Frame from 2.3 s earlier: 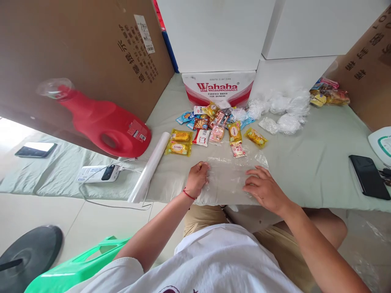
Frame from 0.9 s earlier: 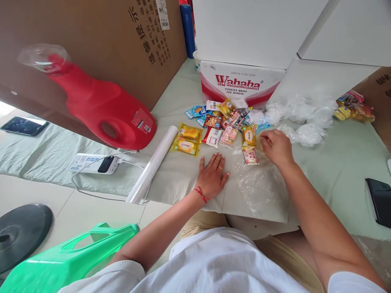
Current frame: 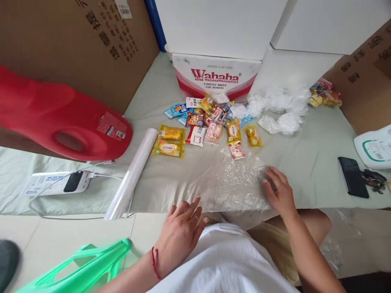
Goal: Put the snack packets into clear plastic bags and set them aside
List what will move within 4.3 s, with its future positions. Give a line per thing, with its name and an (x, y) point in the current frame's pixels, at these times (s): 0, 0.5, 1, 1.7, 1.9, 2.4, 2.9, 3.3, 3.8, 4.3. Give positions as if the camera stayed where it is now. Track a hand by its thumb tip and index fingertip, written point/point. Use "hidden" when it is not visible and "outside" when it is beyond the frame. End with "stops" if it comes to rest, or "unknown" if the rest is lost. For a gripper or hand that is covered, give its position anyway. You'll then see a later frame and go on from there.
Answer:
clear plastic sheet: (241, 183) (246, 188) (247, 188) (230, 182) stops
pink snack packet: (213, 133) (213, 133) (213, 133) (212, 130) (223, 121) (231, 177) (240, 174) (248, 164) (231, 172) (231, 172)
yellow cake packet: (233, 130) (233, 130) (233, 130) (233, 130) (233, 130) (233, 130) (233, 130) (233, 130) (234, 129) (239, 154)
left hand: (205, 218)/(206, 211) (231, 168)/(232, 156) (219, 181)/(221, 169) (217, 171)/(215, 156) (216, 171)/(215, 156) (217, 164)/(216, 151) (214, 177)/(213, 157) stops
right hand: (264, 181)/(263, 170) (254, 190)/(257, 173) (257, 161)/(252, 159) (210, 129)/(206, 128) (225, 124)/(226, 123) (235, 185)/(231, 169) (243, 179)/(240, 168) (250, 171)/(249, 163) (233, 128)/(241, 127) (239, 160)/(232, 144)

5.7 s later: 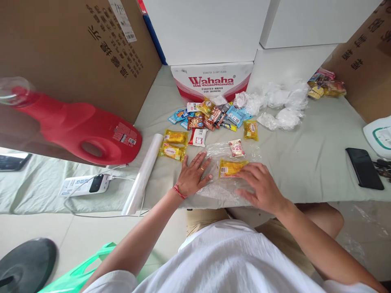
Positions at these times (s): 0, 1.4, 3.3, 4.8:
clear plastic sheet: (229, 173) (217, 168) (211, 163) (225, 174)
yellow cake packet: (232, 168) (229, 165) (224, 172) (225, 175)
left hand: (212, 175)/(212, 158) (182, 168)/(181, 167) (188, 154)/(187, 151) (226, 170)/(229, 168)
right hand: (234, 192)/(233, 175) (237, 159)/(234, 161) (232, 167)/(224, 164) (229, 164)/(227, 166)

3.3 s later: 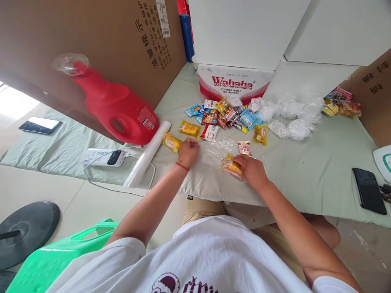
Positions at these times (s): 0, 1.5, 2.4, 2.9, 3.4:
clear plastic sheet: (220, 156) (235, 168) (225, 163) (245, 172) (241, 175)
yellow cake packet: (232, 165) (236, 169) (227, 163) (240, 170) (240, 170)
left hand: (198, 145)/(197, 143) (232, 167)/(234, 165) (218, 154)/(212, 154) (233, 165)/(235, 166) (240, 172)/(236, 165)
right hand: (237, 165)/(231, 160) (236, 160)/(233, 163) (234, 177)/(222, 173) (253, 168)/(247, 163) (249, 182)/(248, 183)

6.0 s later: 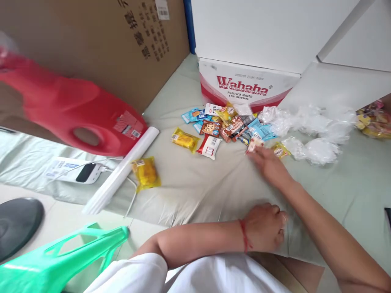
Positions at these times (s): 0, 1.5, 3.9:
small red and white snack packet: (255, 145) (273, 134) (273, 134)
yellow cake packet: (146, 173) (252, 126) (232, 113)
crumpled clear plastic sheet: (295, 147) (295, 147) (263, 188)
left hand: (282, 232)/(280, 229) (249, 134)/(248, 103) (259, 162)/(261, 168)
right hand: (252, 161)/(246, 156) (280, 213)/(273, 207) (281, 195)/(279, 200)

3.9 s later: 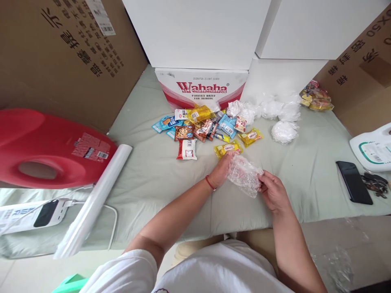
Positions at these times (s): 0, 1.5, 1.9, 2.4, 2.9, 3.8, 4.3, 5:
crumpled clear plastic sheet: (244, 174) (254, 180) (241, 176) (260, 185) (247, 186) (234, 183) (225, 179) (235, 175)
left hand: (233, 151)/(238, 157) (249, 177)/(246, 165) (244, 160)/(237, 162) (235, 150)/(227, 153) (225, 161)/(220, 164) (205, 187)/(203, 188) (204, 195)/(199, 194) (216, 174)/(215, 176)
right hand: (258, 174)/(258, 180) (274, 186)/(285, 170) (253, 176)/(249, 174) (303, 185)/(315, 178) (268, 155)/(266, 156) (230, 177)/(232, 175) (219, 152)/(215, 149) (236, 174)/(232, 162)

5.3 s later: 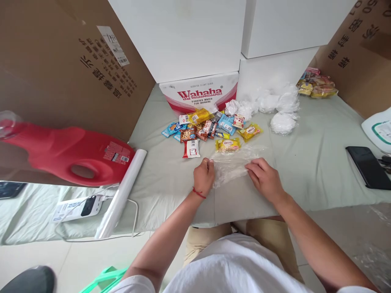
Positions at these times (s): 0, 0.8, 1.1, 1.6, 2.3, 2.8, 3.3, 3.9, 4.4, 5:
crumpled clear plastic sheet: (237, 165) (245, 165) (242, 166) (242, 181) (241, 182) (247, 191) (234, 196) (243, 198) stops
left hand: (211, 160)/(210, 168) (212, 161)/(213, 171) (209, 159)/(211, 169) (207, 163)/(208, 171) (196, 161)/(194, 159) (216, 164)/(216, 159) (210, 163)/(210, 153) (209, 161)/(209, 153) (228, 180)/(232, 177) (230, 176)/(228, 162)
right hand: (251, 169)/(244, 168) (221, 195)/(216, 183) (227, 197)/(220, 197) (221, 235)/(224, 237) (207, 221)/(201, 203) (216, 232)/(208, 214) (247, 177)/(245, 167) (216, 241)/(207, 222) (213, 223)/(206, 210) (224, 191)/(219, 190)

